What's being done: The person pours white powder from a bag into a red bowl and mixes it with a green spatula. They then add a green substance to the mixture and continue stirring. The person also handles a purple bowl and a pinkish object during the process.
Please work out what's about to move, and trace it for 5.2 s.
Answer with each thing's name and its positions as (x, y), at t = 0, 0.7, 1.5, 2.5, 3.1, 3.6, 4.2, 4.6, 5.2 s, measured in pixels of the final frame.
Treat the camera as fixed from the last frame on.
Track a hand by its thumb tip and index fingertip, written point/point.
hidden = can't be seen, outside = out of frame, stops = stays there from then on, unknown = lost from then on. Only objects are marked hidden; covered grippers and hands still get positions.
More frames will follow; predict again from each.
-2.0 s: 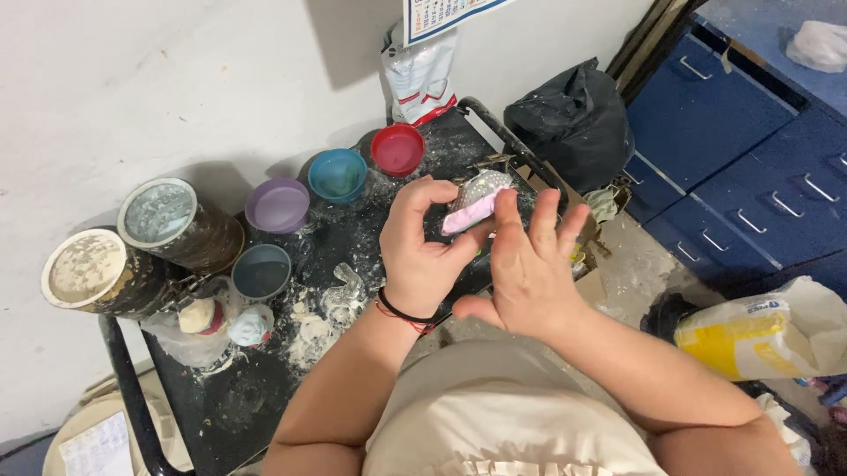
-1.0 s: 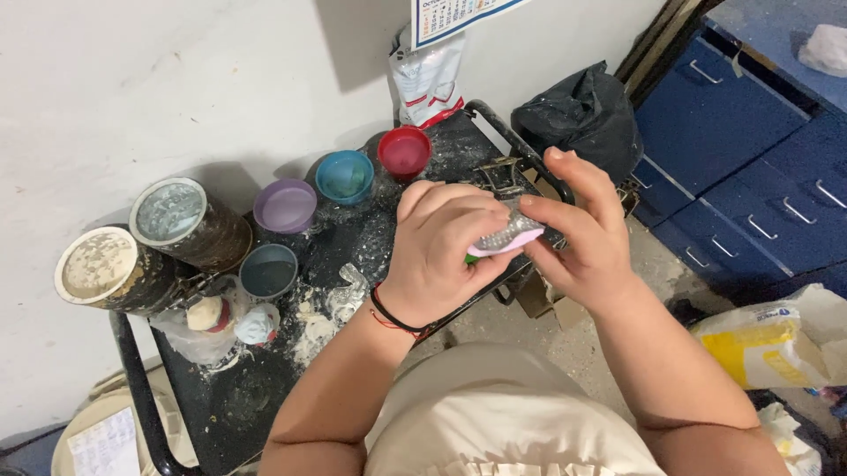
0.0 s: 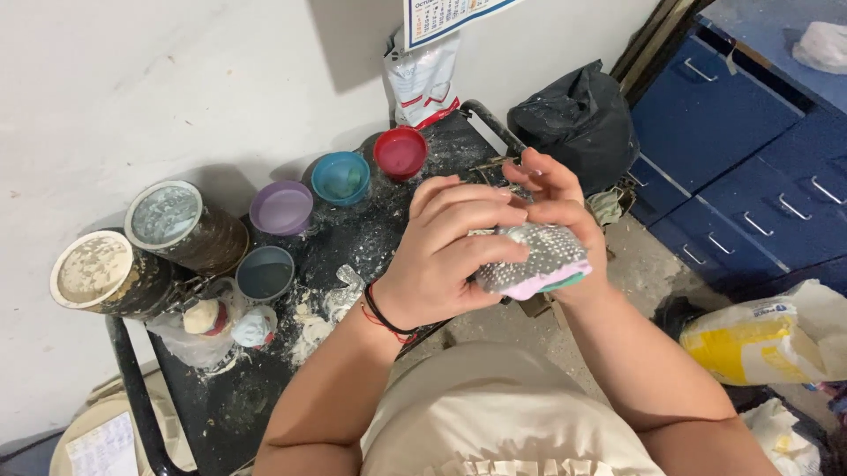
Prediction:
metal dental impression tray with pink material: (535, 260) (499, 229) (496, 231) (498, 235) (484, 224) (395, 221) (404, 229) (395, 231) (395, 231)
left hand: (514, 259)/(529, 255) (462, 230)/(492, 226) (467, 224)/(487, 230) (477, 232)/(491, 237) (462, 225)/(478, 224) (384, 234)/(392, 218) (394, 240)/(400, 227) (376, 259)/(391, 226) (443, 300)/(433, 234)
right hand: (524, 243)/(533, 213) (514, 317)/(556, 331) (560, 290)/(599, 285) (575, 319)/(625, 214) (509, 320)/(588, 248) (532, 266)/(575, 207) (515, 295)/(524, 241) (473, 307)/(457, 265) (457, 297)/(439, 278)

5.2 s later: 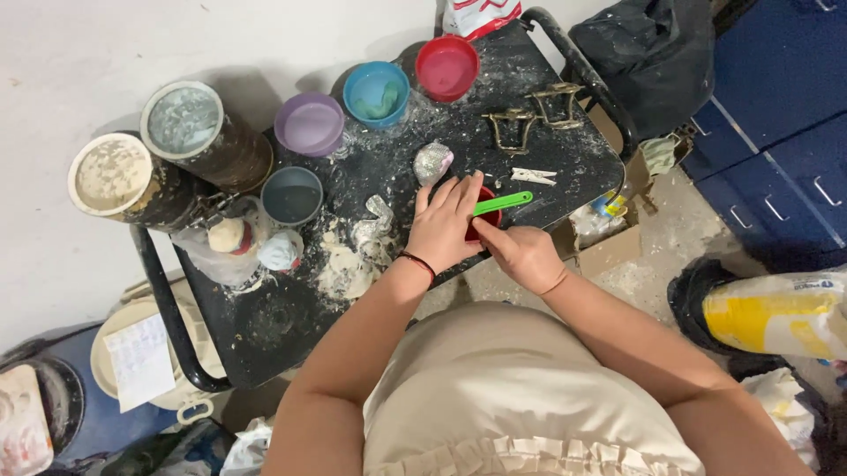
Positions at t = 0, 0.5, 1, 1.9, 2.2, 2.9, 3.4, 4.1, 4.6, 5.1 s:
red mixing bowl: (478, 214) (478, 214) (478, 214) (482, 215) (485, 215) (484, 212) (483, 212) (481, 211) (467, 213) (457, 219)
green spatula: (495, 204) (495, 204) (487, 210) (501, 227) (506, 233) (505, 219) (550, 223) (544, 225) (508, 184) (483, 189)
left hand: (480, 244)/(480, 171) (486, 240)/(485, 172) (442, 234)/(444, 159) (499, 251)/(482, 166) (492, 231)/(482, 168) (497, 227)/(477, 162) (504, 236)/(478, 164) (497, 229)/(465, 167) (456, 245)/(432, 207) (413, 197)/(432, 177)
right hand: (494, 241)/(479, 220) (511, 260)/(494, 223) (517, 206)/(495, 184) (519, 240)/(504, 219) (536, 253)/(511, 231) (505, 216)/(511, 225) (566, 233)/(567, 233) (581, 243)/(554, 223) (510, 200)/(501, 198) (502, 209)/(496, 192)

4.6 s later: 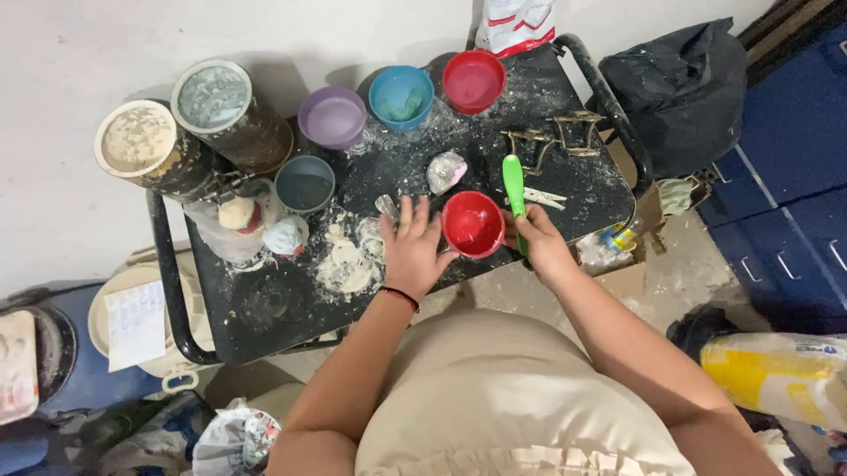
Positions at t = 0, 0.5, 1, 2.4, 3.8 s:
red mixing bowl: (472, 223) (461, 227) (476, 250) (755, 275) (792, 165)
green spatula: (516, 200) (489, 202) (480, 239) (731, 268) (780, 194)
left hand: (458, 253)/(439, 213) (422, 200)/(443, 183) (468, 204)/(497, 203) (735, 240)/(739, 215) (753, 126)/(756, 126)
right hand: (517, 217)/(509, 214) (507, 224)/(503, 207) (498, 241)/(489, 236) (767, 312)/(758, 283) (784, 228)/(804, 195)

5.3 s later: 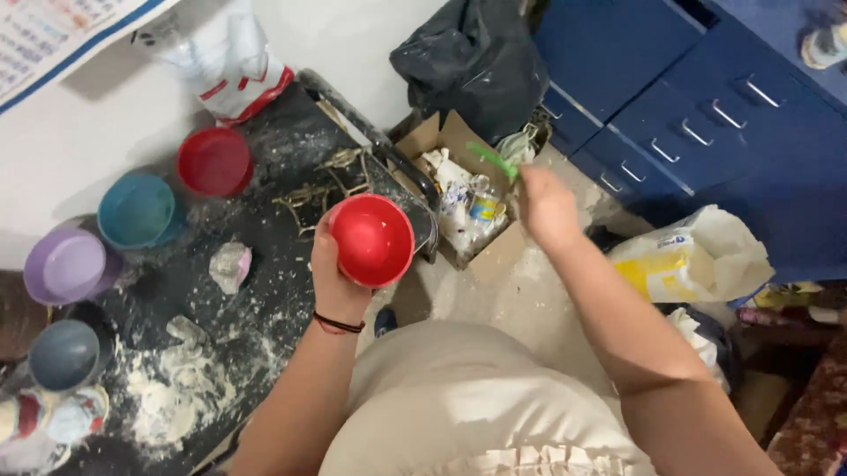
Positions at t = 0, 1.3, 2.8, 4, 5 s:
red mixing bowl: (371, 241) (236, 355) (246, 347) (372, 337) (222, 356)
green spatula: (500, 163) (322, 348) (334, 350) (498, 133) (287, 284)
left hand: (330, 231)/(342, 204) (220, 344)/(210, 307) (235, 349)/(236, 291) (349, 341)/(342, 296) (213, 382)/(204, 350)
right hand: (522, 184)/(519, 171) (337, 366)/(327, 343) (350, 369)/(344, 376) (515, 158)/(508, 140) (311, 290)/(290, 275)

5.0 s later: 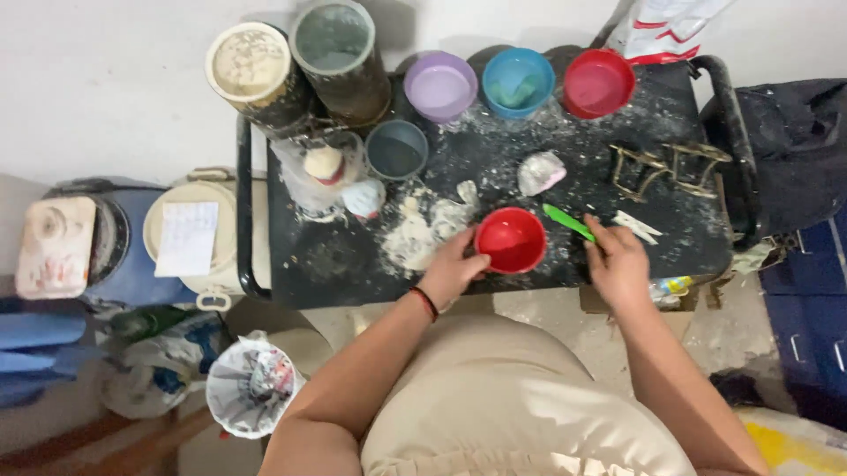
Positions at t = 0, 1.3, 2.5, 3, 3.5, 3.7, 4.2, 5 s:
white and red powder bag: (666, 26) (666, 26) outside (491, 48) (642, 208) (618, 229) (598, 224) (597, 218)
left hand: (493, 255)/(484, 224) (402, 203)/(407, 195) outside outside (568, 164)/(564, 159) (522, 205)/(513, 196) (508, 218)/(500, 210) (506, 213)/(501, 202)
right hand: (587, 243)/(586, 219) (625, 280)/(627, 274) (766, 320)/(766, 307) (568, 245)/(552, 269) (620, 265)/(640, 238) (617, 277)/(648, 248) (621, 272)/(650, 249) (623, 266)/(653, 245)

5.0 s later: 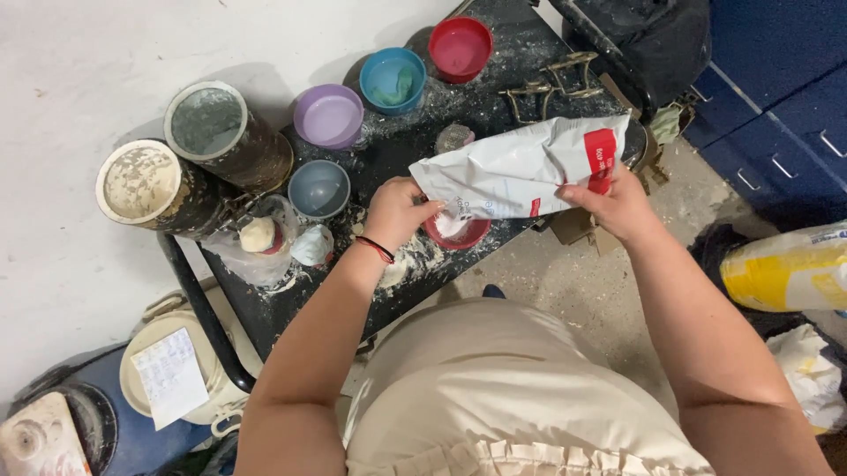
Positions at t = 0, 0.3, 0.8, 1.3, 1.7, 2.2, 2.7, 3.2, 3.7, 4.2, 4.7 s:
white and red powder bag: (523, 167) (524, 164) (524, 166) (523, 170) (524, 170) (528, 169) (532, 169) (535, 168) (537, 171) (556, 188) (639, 182)
left hand: (442, 203)/(434, 197) (443, 201)/(431, 196) (444, 201)/(430, 194) (444, 206)/(429, 197) (444, 203)/(428, 195) (445, 201)/(426, 197) (445, 203)/(429, 194) (444, 199)/(426, 192) (442, 195)/(427, 190) (485, 172)/(477, 165) (660, 129)/(641, 129)
right hand: (560, 195)/(573, 164) (564, 191)/(578, 160) (567, 193)/(578, 165) (565, 196)/(577, 169) (566, 194)/(579, 165) (568, 196)/(583, 165) (569, 194)/(584, 165) (570, 199)/(583, 169) (568, 207)/(583, 175) (542, 246)/(550, 222) (560, 239)/(554, 222)

